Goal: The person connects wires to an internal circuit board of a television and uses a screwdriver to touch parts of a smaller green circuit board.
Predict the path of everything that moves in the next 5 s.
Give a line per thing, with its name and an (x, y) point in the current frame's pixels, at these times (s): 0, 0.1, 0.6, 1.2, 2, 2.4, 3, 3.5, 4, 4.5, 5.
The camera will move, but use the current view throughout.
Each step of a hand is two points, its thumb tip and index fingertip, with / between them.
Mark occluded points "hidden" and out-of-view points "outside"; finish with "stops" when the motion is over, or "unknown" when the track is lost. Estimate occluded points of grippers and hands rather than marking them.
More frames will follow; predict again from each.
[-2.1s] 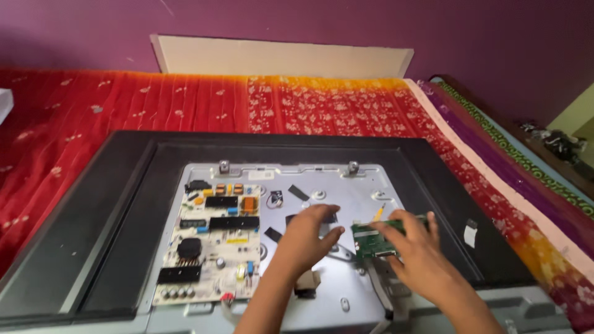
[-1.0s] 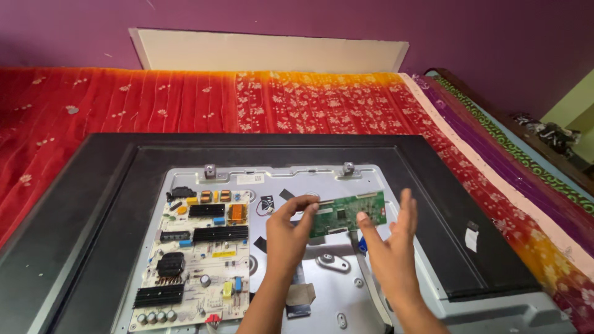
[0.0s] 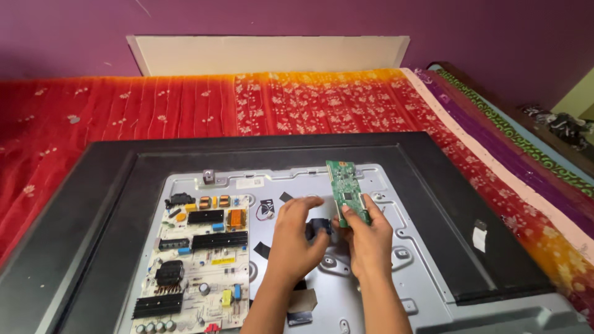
bright green circuit board: (347, 192) (346, 197) (343, 205) (341, 205) (337, 203) (336, 199) (336, 198) (335, 198) (336, 197) (333, 200) (327, 195)
left hand: (322, 233)/(318, 205) (321, 242)/(320, 206) (325, 240)/(318, 211) stops
right hand: (345, 208)/(356, 192) (344, 210)/(357, 196) (346, 216)/(356, 202) (343, 218)/(355, 202) (340, 214)/(346, 200) (336, 220)/(349, 196) (334, 222)/(348, 196) (334, 222)/(348, 194) (333, 219)/(356, 200) (338, 213)/(350, 199) (339, 213)/(345, 195)

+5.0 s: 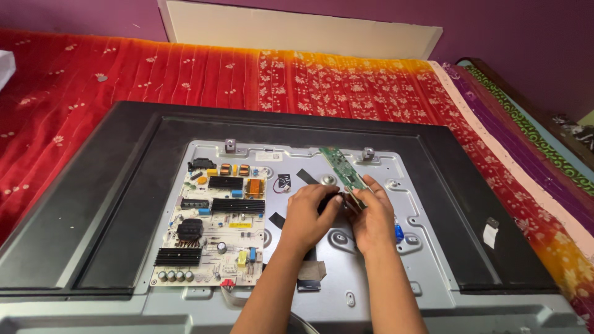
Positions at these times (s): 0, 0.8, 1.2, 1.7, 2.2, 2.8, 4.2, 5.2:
bright green circuit board: (345, 173) (333, 166) (323, 171) (352, 189) stops
dull green circuit board with copper ends: hidden outside outside outside outside (396, 275) (297, 332) (308, 267)
blue and yellow screwdriver: (397, 228) (397, 228) (397, 228) (397, 228) (397, 228) (397, 228) outside (427, 311)
black flat ribbon cable: (332, 202) (326, 205) (320, 213) (314, 214) stops
left hand: (338, 201)/(335, 191) (328, 192)/(329, 198) (321, 190)/(323, 197) (334, 188)/(328, 189) outside/(382, 329) (392, 234)/(393, 242) (285, 333)/(286, 310) (293, 303)/(297, 279)
right hand: (357, 191)/(363, 176) (343, 196)/(358, 170) (374, 208)/(393, 188) outside outside (425, 224)/(439, 220) (440, 315)/(438, 290) (423, 302)/(438, 296)

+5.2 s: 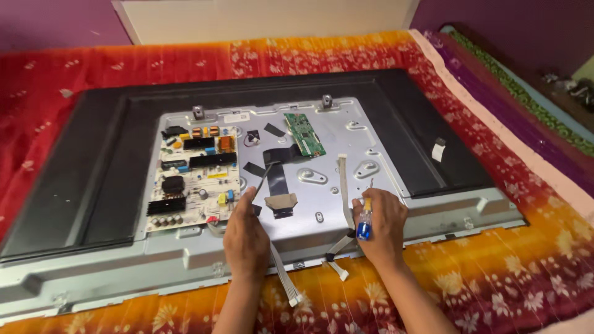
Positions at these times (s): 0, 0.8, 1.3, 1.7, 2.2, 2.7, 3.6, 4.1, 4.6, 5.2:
dull green circuit board with copper ends: (259, 187) (293, 159) (287, 158) (283, 159) (288, 158) (290, 156) (285, 155) stops
blue and yellow screwdriver: (366, 216) (360, 176) (355, 175) (338, 177) (347, 179) (348, 176) (342, 179) (339, 180) (335, 179) (332, 177)
left hand: (250, 215)/(248, 193) (291, 171)/(297, 164) (281, 167)/(291, 159) (283, 173)/(282, 157) (286, 172)/(287, 157) (288, 173)/(289, 157) (281, 170)/(286, 155) stops
right hand: (355, 204)/(364, 196) (343, 157)/(337, 156) (338, 156)/(328, 161) (313, 165)/(312, 154) (318, 171)/(316, 169) (321, 171)/(317, 167) (314, 171)/(311, 168) (311, 172)/(309, 168) (306, 170)/(304, 168) (304, 164)/(302, 165)

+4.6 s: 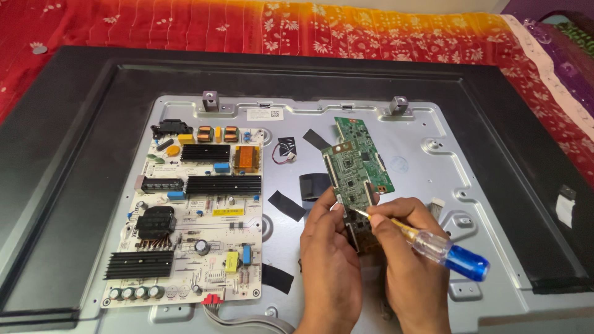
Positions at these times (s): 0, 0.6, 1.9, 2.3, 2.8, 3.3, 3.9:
blue and yellow screwdriver: (426, 243) (425, 243) (430, 242) (427, 241) (419, 249) (411, 241) (404, 242)
left hand: (335, 212)/(342, 187) (336, 210)/(346, 187) (337, 206)/(344, 189) (338, 206)/(345, 189) (339, 205)/(347, 188) (336, 200)/(346, 184) (332, 199)/(342, 186)
right hand: (377, 220)/(375, 217) (380, 214)/(372, 211) (387, 210)/(374, 207) (381, 211)/(371, 207) (374, 214)/(386, 204) (368, 209)/(376, 199) (362, 210)/(367, 200)

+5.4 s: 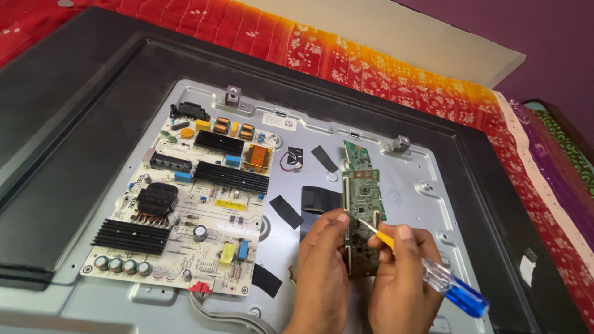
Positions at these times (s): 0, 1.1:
right hand: (406, 231)/(391, 231) (418, 235)/(392, 222)

